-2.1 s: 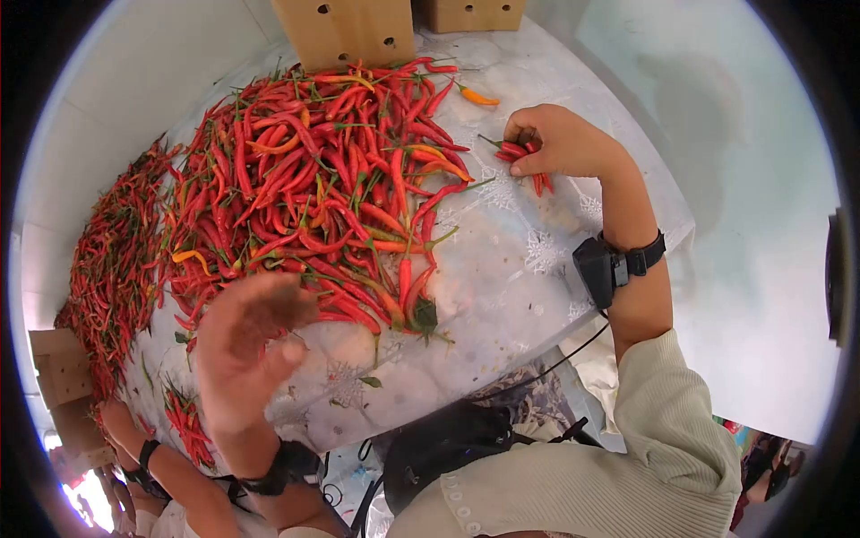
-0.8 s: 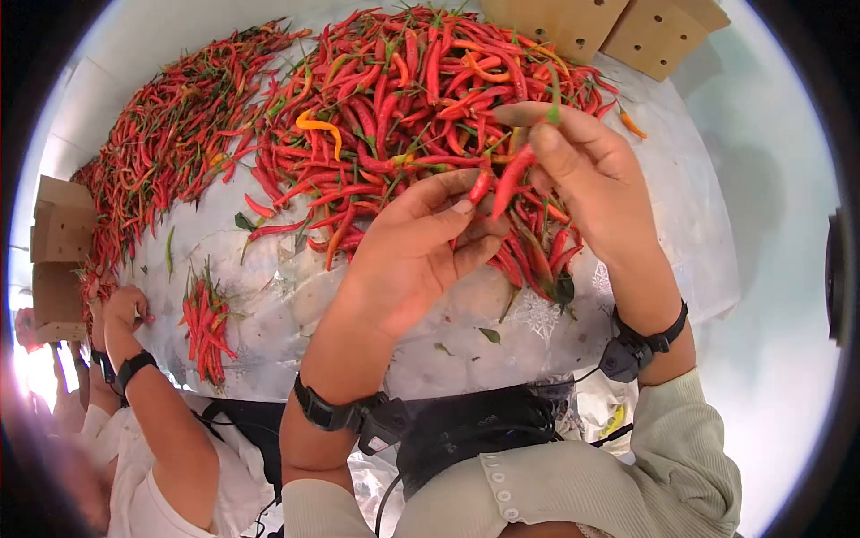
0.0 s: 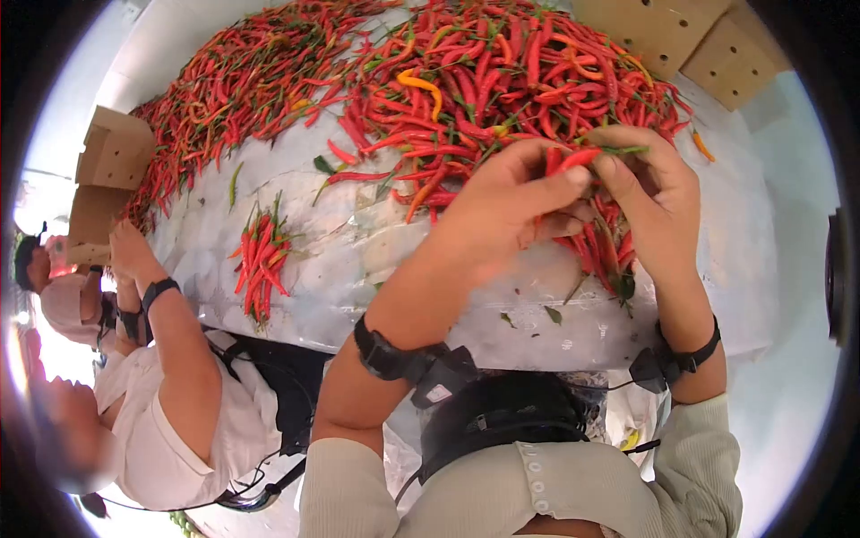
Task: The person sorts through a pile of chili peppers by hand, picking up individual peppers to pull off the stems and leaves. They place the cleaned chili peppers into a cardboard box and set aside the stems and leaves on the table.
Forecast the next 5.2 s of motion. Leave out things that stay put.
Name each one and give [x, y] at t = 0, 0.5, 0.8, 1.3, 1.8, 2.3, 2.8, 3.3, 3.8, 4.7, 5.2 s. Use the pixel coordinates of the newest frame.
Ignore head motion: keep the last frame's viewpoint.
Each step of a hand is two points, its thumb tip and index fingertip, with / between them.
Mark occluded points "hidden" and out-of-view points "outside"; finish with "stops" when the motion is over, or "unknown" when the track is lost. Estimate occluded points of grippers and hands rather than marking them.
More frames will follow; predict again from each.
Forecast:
curved red chili with green stem: [575, 161] [567, 166] [533, 150] [542, 152] [544, 157] [545, 160] [540, 149] [490, 131] [310, 260] hidden hidden
short stemless red chili: [552, 161] [551, 165] [556, 173] [564, 185] [540, 220] [546, 215] [567, 187] [704, 140] [741, 210] stops
left hand: [569, 167]/[577, 156] [549, 148]/[583, 166] [507, 118]/[558, 122] [519, 129]/[572, 129] [524, 129]/[576, 135] [513, 130]/[571, 140] [506, 123]/[552, 116] [492, 151]/[501, 161] [318, 276]/[270, 246] [313, 264]/[272, 209] [425, 202]/[426, 178]
right hand: [601, 158]/[596, 132] [605, 157]/[601, 130] [601, 172]/[624, 134] [576, 210]/[572, 168] [577, 219]/[578, 192] [588, 205]/[577, 181] [599, 187]/[585, 162] [710, 150]/[698, 134] [746, 221]/[741, 212] [632, 214]/[634, 178] [540, 225]/[543, 211]

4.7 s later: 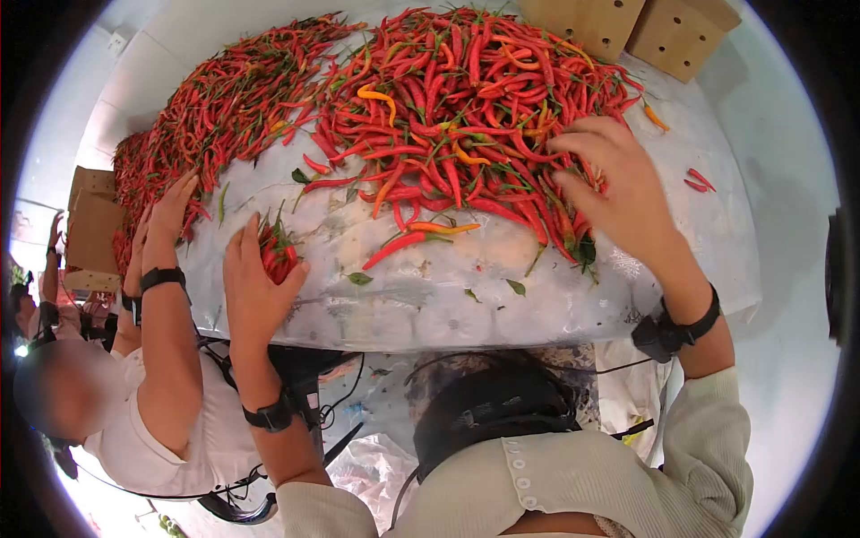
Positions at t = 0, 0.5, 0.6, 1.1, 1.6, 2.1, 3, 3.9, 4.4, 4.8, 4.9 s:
thick stemless red chili: hidden [406, 192] [400, 190] [402, 112] [396, 126] [396, 121] [365, 121] [428, 139] [419, 133] [407, 130] [406, 131]
bunch of red chilies with green stems: hidden hidden hidden hidden hidden hidden hidden hidden [480, 102] [438, 138] [436, 138]
left hand: [293, 261]/[254, 212] [384, 194]/[383, 173] [385, 195]/[382, 175] [385, 110]/[414, 104] [413, 132]/[420, 123] [432, 127]/[423, 118] [376, 121]/[385, 127] [444, 150]/[451, 152] [432, 135]/[451, 132] [416, 125]/[442, 112] [412, 125]/[439, 113]
right hand: [570, 177]/[563, 142] [486, 201]/[486, 188] [493, 190]/[494, 176] [500, 167]/[495, 143] [516, 133]/[518, 120] [517, 133]/[516, 118] unknown

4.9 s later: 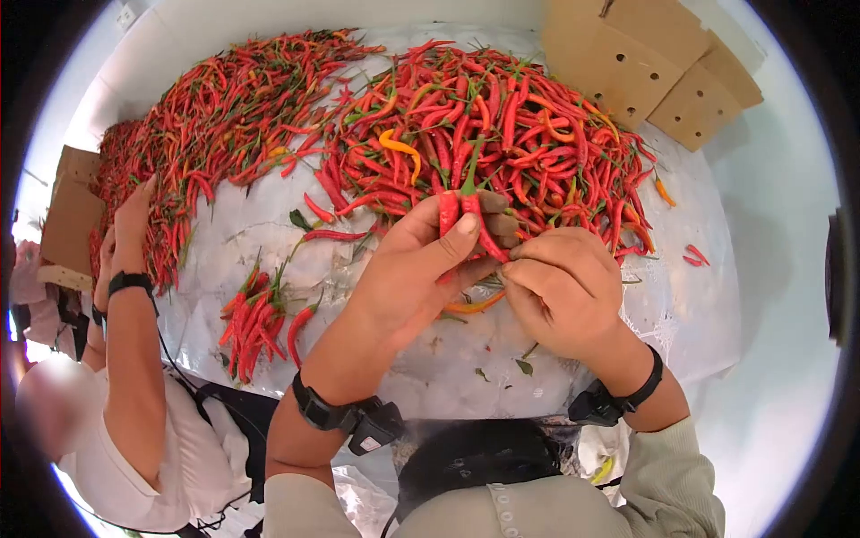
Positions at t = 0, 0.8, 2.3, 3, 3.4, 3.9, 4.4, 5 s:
thick stemless red chili: [447, 213] [384, 194] [465, 236] hidden hidden hidden hidden hidden
bunch of red chilies with green stems: [481, 229] [407, 220] [498, 248] [445, 247] [432, 234] [422, 224] [453, 246] [469, 257]
left hand: [457, 210]/[484, 195] [413, 184]/[442, 193] [482, 216]/[516, 218] [451, 202]/[469, 215] [446, 198]/[453, 195] [435, 196]/[456, 205] [477, 229]/[486, 230] [488, 235]/[493, 228]
right hand: [514, 279]/[517, 266] [527, 235]/[528, 212] [494, 293]/[504, 273] unknown

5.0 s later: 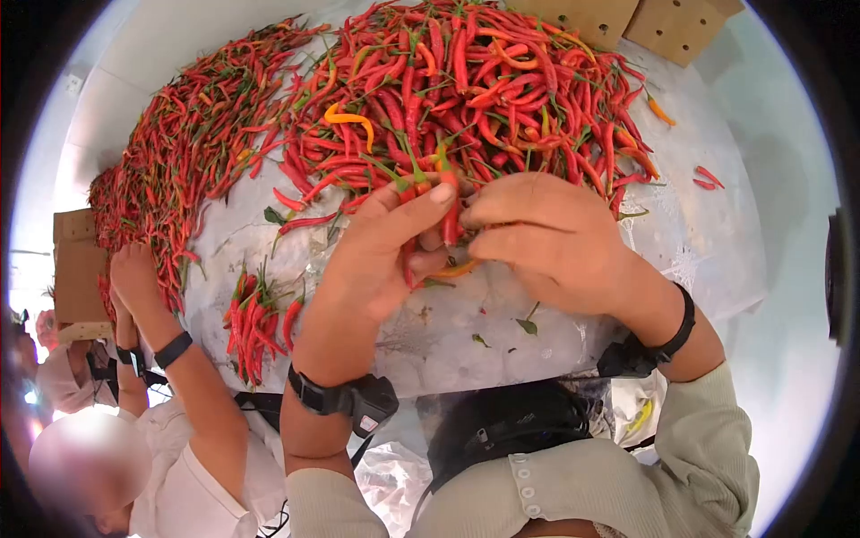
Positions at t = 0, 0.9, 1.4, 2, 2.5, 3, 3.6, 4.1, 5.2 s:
bunch of red chilies with green stems: [423, 219] [392, 221] [433, 233] [448, 230] [449, 231] [415, 215] [444, 239] [457, 243] [445, 228]
red chili with pale scar: hidden hidden [528, 216] [506, 219] [487, 221] hidden hidden [502, 213] [486, 231]
bent red-orange chili: hidden hidden [475, 151] [486, 165] [492, 156] [511, 195] [498, 229] [512, 228] hidden
left hand: [440, 189]/[450, 180] [408, 171]/[427, 169] [468, 206]/[475, 193] [478, 211]/[480, 190] [483, 220]/[485, 193] [428, 182]/[439, 168] [474, 213]/[484, 193] [481, 212]/[497, 192] [482, 219]/[483, 198]
right hand: [505, 249]/[491, 242] [538, 169]/[540, 162] [547, 124]/[538, 121] [556, 126]/[542, 126] [562, 129]/[557, 108] [578, 123]/[560, 103] [525, 151]/[513, 136] [529, 153]/[517, 145] [521, 177]/[505, 160]

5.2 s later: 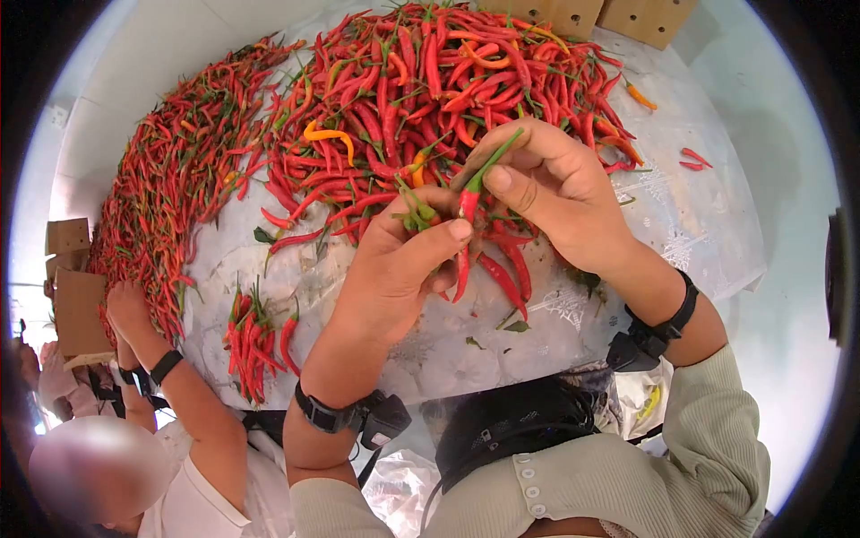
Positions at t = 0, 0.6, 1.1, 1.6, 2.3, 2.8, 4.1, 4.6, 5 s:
bunch of red chilies with green stems: [425, 235] [380, 218] [356, 217] [333, 212] [338, 224] [375, 233] [369, 250] [375, 238] [371, 238]
red chili with pale scar: [465, 235] outside hidden hidden hidden hidden hidden hidden hidden
slender orange chili: [441, 278] [441, 278] [441, 278] [441, 278] [436, 250] [438, 188] [387, 239] [384, 223] [379, 223]
long red chili with green stem: hidden hidden [385, 308] [385, 308] [385, 308] [385, 308] [418, 277] [397, 225] [396, 224]
left hand: [461, 223]/[461, 202] [406, 196]/[398, 159] [373, 189]/[364, 149] [319, 179]/[337, 169] [334, 168]/[345, 175] [399, 185]/[398, 183] [393, 199]/[405, 189] [397, 206]/[410, 188] [369, 186]/[393, 184]

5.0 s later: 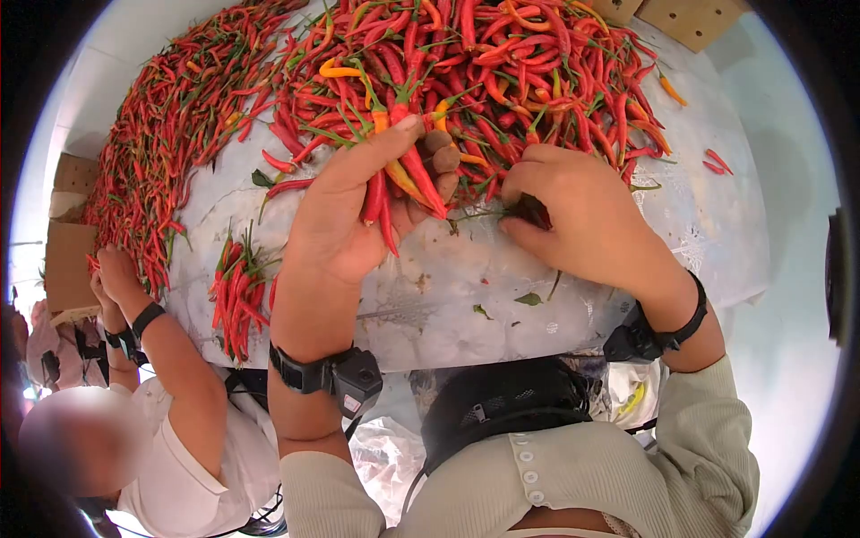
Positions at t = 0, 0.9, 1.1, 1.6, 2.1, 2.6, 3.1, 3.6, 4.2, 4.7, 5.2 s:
bunch of red chilies with green stems: [386, 182] [432, 209] [423, 198] [418, 192] [405, 190] [401, 178] [407, 178] [406, 190] [372, 168] [394, 182] [403, 185]
slender orange chili: [395, 168] [452, 175] [438, 161] [423, 158] [400, 156] [397, 141] [402, 149] [403, 155] [364, 135] [384, 147] [403, 144]
long red chili with green stem: [418, 168] [466, 183] [457, 166] [444, 154] hidden hidden hidden hidden hidden hidden hidden
plump red chili with green stem: hidden [477, 203] [464, 193] [455, 188] [436, 179] [425, 172] [439, 173] [438, 187] [394, 162] [411, 173] [426, 174]
red chili with grayish patch: hidden hidden hidden hidden [500, 170] [520, 111] [486, 145] hidden hidden hidden hidden
left hand: [391, 124]/[418, 126] [481, 175]/[490, 168] [460, 165]/[479, 158] [444, 154]/[474, 144] [437, 149]/[444, 128] [425, 142]/[440, 131] [439, 139]/[452, 126] [438, 145]/[437, 130] [385, 126]/[407, 115] [418, 146]/[430, 119] [435, 144]/[442, 124]
right hand: [525, 223]/[526, 201] [510, 150]/[513, 138] [521, 135]/[529, 129] [533, 206]/[536, 185] [529, 176]/[538, 160] [567, 112]/[547, 103] [516, 182]/[507, 153] unknown

